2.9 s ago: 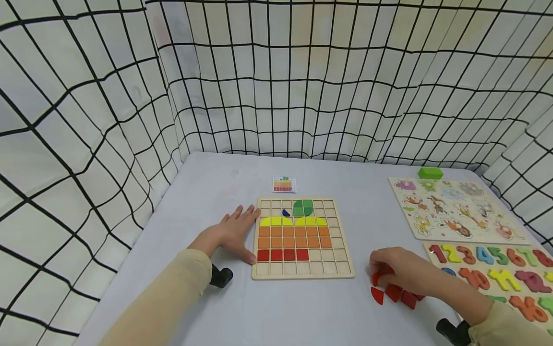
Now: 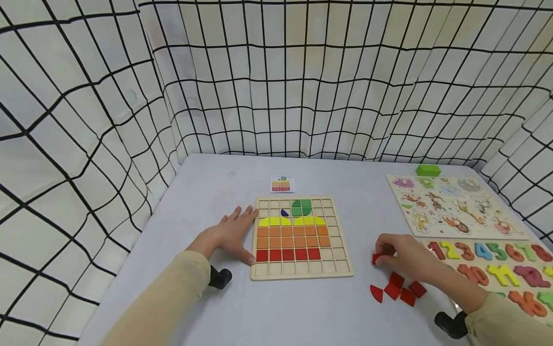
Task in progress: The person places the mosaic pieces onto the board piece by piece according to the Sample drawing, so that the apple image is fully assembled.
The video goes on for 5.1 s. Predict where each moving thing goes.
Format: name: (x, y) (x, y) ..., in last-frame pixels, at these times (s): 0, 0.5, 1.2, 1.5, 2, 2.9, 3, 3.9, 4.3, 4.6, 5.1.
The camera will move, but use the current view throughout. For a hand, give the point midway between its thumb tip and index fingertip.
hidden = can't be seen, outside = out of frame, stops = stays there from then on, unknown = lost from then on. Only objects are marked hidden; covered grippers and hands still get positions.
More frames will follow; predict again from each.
red square tile: (378, 259) (329, 252) stops
red quarter-circle tile: (377, 293) (377, 293) (377, 293) (377, 293) (376, 293) (347, 278) (329, 272) (262, 267) stops
right hand: (362, 259) (320, 250) (315, 251) (319, 251) (356, 282) (332, 280) (316, 273) (252, 264) (252, 266) (252, 272) (266, 263)

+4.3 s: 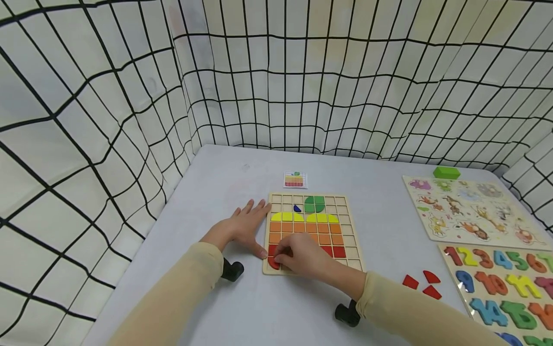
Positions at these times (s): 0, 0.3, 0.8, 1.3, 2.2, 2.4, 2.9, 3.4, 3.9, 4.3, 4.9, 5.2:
red square tile: (410, 285) (410, 285) (410, 285) (410, 285) (412, 282) (403, 272) (330, 261) (290, 262) stops
right hand: (264, 260) (264, 266) (278, 259) (364, 248) (397, 279) (388, 271) (320, 258) (279, 258) (276, 259) (277, 259) (266, 274) (273, 273)

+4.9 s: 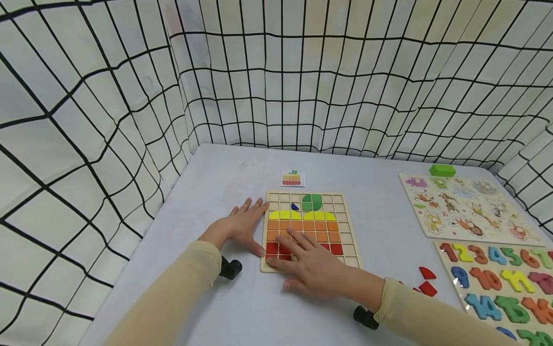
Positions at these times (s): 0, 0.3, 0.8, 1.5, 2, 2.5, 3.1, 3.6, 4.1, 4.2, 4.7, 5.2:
red square tile: (401, 291) (401, 291) (401, 291) (400, 287) (347, 261) (301, 260) stops
red square tile: (428, 288) (428, 288) (428, 288) (428, 288) (428, 288) (428, 288) (428, 288) (428, 288) (428, 288) (428, 288) (432, 289) (392, 265)
right hand: (264, 271) (271, 271) (351, 260) (383, 288) (335, 260) (293, 258) (288, 258) (297, 255) (385, 261) (399, 269) (414, 289) (377, 265)

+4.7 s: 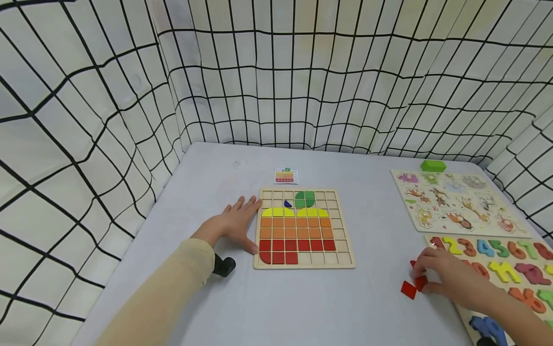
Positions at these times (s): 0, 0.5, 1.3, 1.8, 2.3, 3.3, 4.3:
red square tile: (421, 283) (382, 260) (305, 258) stops
red square tile: (409, 290) (409, 290) (409, 290) (409, 290) (409, 290) (405, 286) (319, 257)
right hand: (405, 283) (369, 260) (296, 255) (295, 255) (321, 254) (390, 286) (310, 253)

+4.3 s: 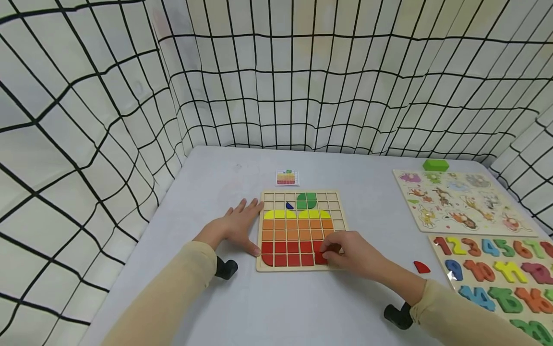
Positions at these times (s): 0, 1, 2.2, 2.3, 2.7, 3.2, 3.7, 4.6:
red quarter-circle tile: (421, 267) (421, 267) (394, 262) (378, 261) (338, 257) (333, 258) stops
right hand: (312, 255) (330, 249) (375, 261) (364, 258) (329, 254) (324, 255) (326, 259) unknown

